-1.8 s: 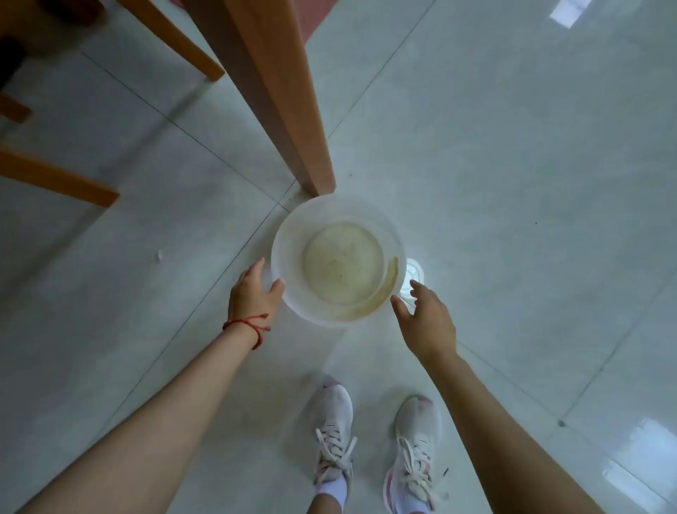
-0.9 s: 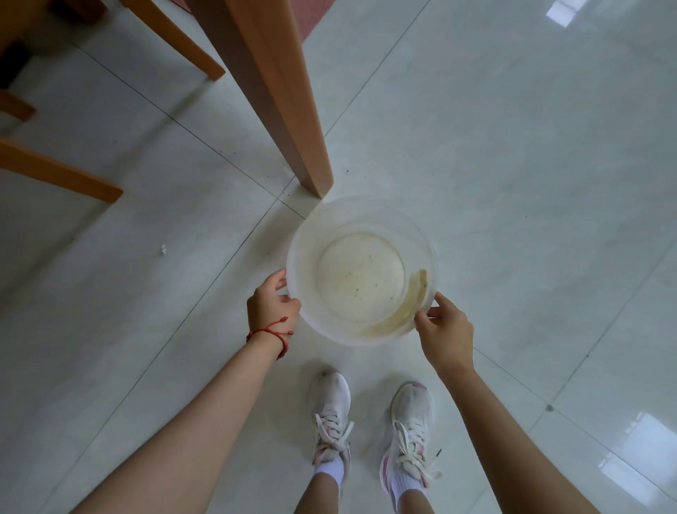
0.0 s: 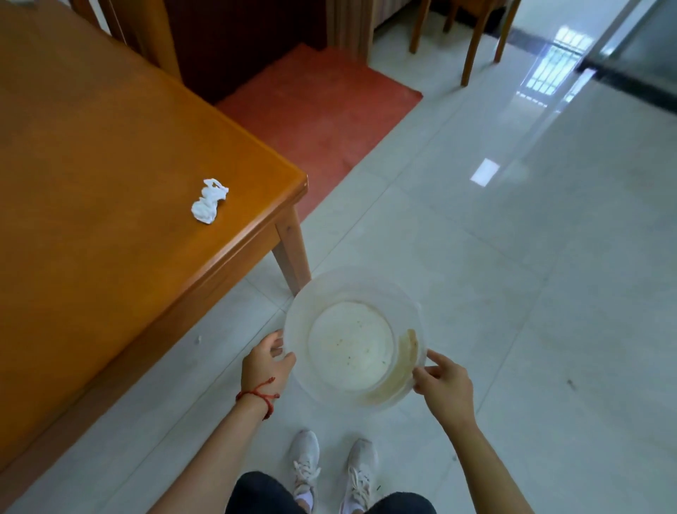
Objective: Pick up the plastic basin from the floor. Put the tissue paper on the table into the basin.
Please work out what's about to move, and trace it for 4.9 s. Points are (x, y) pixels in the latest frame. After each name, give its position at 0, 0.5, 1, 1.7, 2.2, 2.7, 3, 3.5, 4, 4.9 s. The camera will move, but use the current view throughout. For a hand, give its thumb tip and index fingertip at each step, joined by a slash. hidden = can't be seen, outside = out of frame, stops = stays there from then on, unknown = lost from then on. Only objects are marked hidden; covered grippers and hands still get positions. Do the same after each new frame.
translucent plastic basin: (354, 338) (354, 362) (327, 348) (317, 322) (314, 298) (307, 300) (307, 298) (304, 304) (324, 303) (500, 257)
crumpled white tissue: (209, 200) (209, 200) (209, 200) (209, 200) (209, 200) (207, 206) (213, 215) (270, 262) (308, 317) (464, 239)
left hand: (296, 353)/(284, 330) (273, 368)/(263, 356) (248, 379)/(240, 369) (261, 379)/(255, 370) (274, 364)/(269, 355) (267, 367)/(276, 370) (270, 366)/(277, 370) (268, 361)/(271, 360) (271, 360)/(268, 352) (435, 269)/(414, 264)
right hand: (414, 367)/(416, 347) (446, 372)/(430, 344) (416, 331)/(401, 308) (381, 274)/(363, 266) (334, 205)/(328, 189) (189, 201)/(176, 181) (208, 206)/(194, 202) (260, 263)/(244, 248) (357, 243)/(354, 218) (582, 246)/(567, 234)

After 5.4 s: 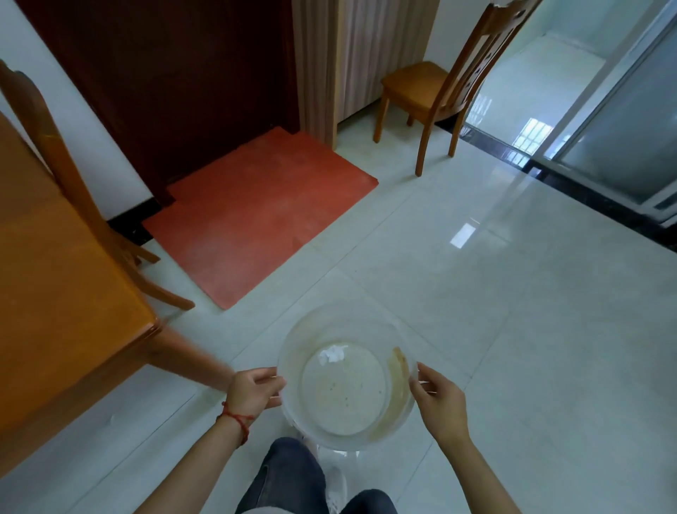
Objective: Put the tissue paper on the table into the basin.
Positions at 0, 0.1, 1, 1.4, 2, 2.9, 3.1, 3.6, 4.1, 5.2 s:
translucent plastic basin: (346, 376) (343, 356) (284, 200) (259, 161) (192, 106) (136, 67) (116, 68) (82, 71) (69, 76) (66, 89)
crumpled white tissue: (333, 354) (331, 338) (270, 195) (245, 162) (180, 109) (124, 74) (104, 76) (71, 82) (64, 88) (60, 107)
left hand: (286, 380)/(284, 370) (285, 359)/(284, 352) (245, 218)/(245, 213) (226, 183)/(227, 177) (164, 123)/(165, 119) (123, 85)/(125, 92) (105, 84)/(107, 90) (82, 86)/(83, 93) (81, 86)/(84, 97) (85, 100)/(84, 108)
right hand: (410, 373)/(404, 363) (405, 352)/(397, 345) (328, 184)/(325, 179) (295, 144)/(289, 143) (229, 93)/(227, 95) (147, 46)/(137, 47) (125, 48)/(116, 49) (84, 52)/(73, 55) (58, 58)/(53, 64) outside

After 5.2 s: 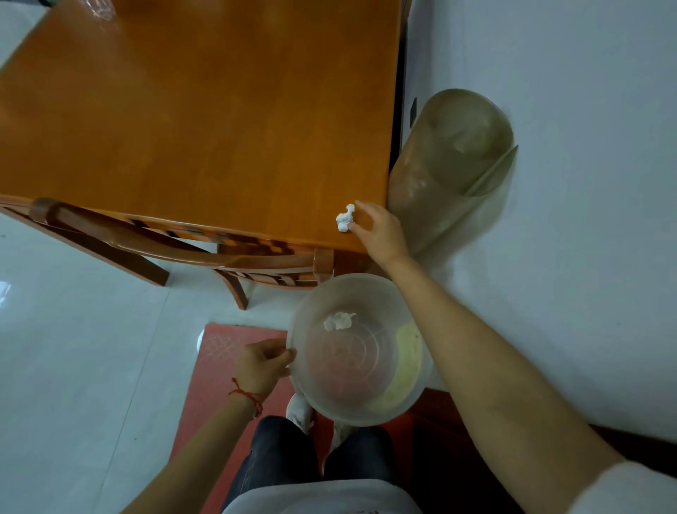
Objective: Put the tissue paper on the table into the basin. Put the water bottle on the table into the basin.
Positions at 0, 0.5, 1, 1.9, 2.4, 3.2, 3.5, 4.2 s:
translucent plastic basin: (359, 350) (360, 350) (355, 351) (282, 413) (118, 494) outside outside outside
crumpled white tissue: (338, 321) (339, 321) (335, 324) (259, 393) (84, 482) outside outside outside
crumpled white tissue: (345, 219) (345, 231) (361, 313) (270, 467) outside outside outside outside
left hand: (292, 351)/(294, 343) (293, 349)/(295, 342) (290, 353)/(292, 346) (208, 444)/(208, 431) outside outside outside outside
right hand: (349, 222)/(357, 200) (348, 232)/(344, 220) (357, 323)/(360, 302) (351, 386)/(348, 370) (183, 429)/(184, 408) outside outside outside

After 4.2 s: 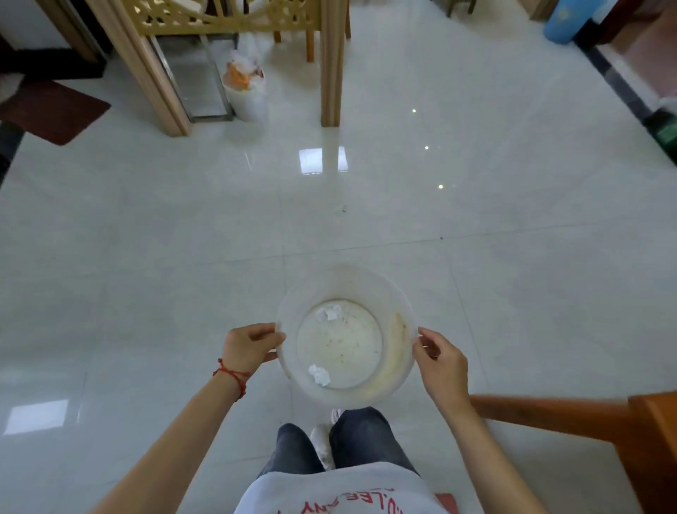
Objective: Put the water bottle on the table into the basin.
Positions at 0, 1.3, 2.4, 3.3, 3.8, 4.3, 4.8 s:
translucent plastic basin: (346, 336) (492, 197) outside outside outside outside outside
crumpled white tissue: (329, 314) (500, 181) outside outside outside outside outside
crumpled white tissue: (319, 374) (457, 193) (652, 196) outside outside outside outside
left hand: (283, 333)/(284, 326) (465, 162)/(465, 164) (668, 171)/(662, 175) outside outside outside outside
right hand: (414, 340)/(416, 327) (528, 236)/(536, 240) outside outside outside outside outside

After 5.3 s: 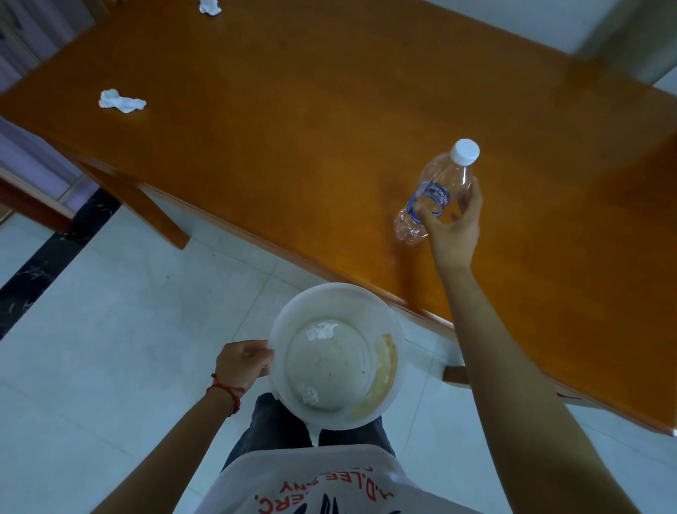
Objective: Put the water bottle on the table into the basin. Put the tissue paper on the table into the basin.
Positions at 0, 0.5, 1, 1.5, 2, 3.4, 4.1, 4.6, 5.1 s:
translucent plastic basin: (336, 356) (337, 356) (329, 359) (303, 363) (232, 359) outside outside (22, 196) (1, 185)
crumpled white tissue: (309, 395) (309, 395) (307, 400) (287, 408) (224, 408) outside hidden hidden hidden
clear water bottle with blue label: (425, 200) (421, 201) (330, 321) (300, 355) (237, 354) outside (11, 207) (46, 204) (26, 194)
left hand: (276, 351)/(282, 351) (278, 351)/(281, 352) (266, 359)/(272, 359) (240, 378)/(239, 370) (166, 394)/(167, 386) outside outside outside outside

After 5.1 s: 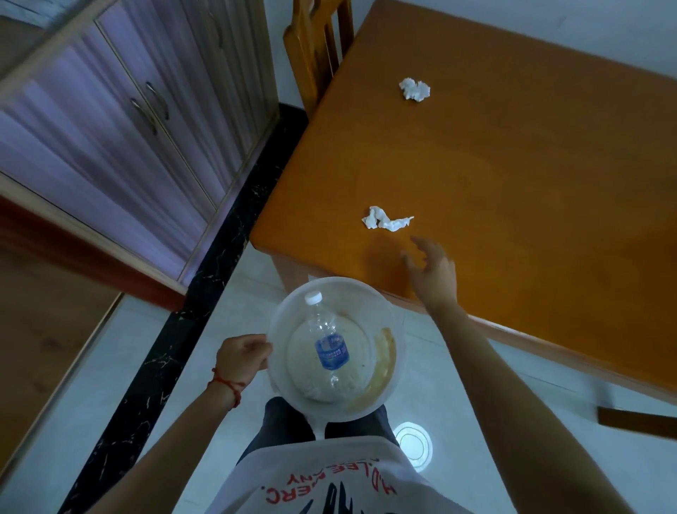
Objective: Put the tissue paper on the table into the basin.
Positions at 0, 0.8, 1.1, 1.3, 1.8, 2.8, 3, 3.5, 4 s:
translucent plastic basin: (335, 350) (335, 349) (336, 349) (333, 349) (315, 357) (167, 347) (131, 332) (140, 265) (176, 169)
clear water bottle with blue label: (329, 343) (329, 342) (329, 342) (328, 343) (310, 352) (160, 344) (124, 331) (134, 262) (172, 166)
long twisted white tissue: (386, 220) (379, 234) (361, 258) (338, 303) (320, 397) (169, 390) (123, 379) (131, 305) (164, 201)
left hand: (274, 345)/(284, 346) (275, 349)/(284, 343) (274, 349)/(284, 347) (273, 350)/(281, 355) (252, 372)/(258, 366) (95, 371)/(102, 364) (61, 350)/(65, 343) (77, 268)/(85, 264) (124, 163)/(123, 162)
right hand: (404, 250)/(411, 236) (387, 240)/(383, 229) (368, 272)/(369, 257) (346, 321)/(345, 302) (355, 333)/(363, 310) (235, 322)/(235, 309) (198, 316)/(202, 304) (199, 258)/(201, 253) (228, 171)/(236, 169)

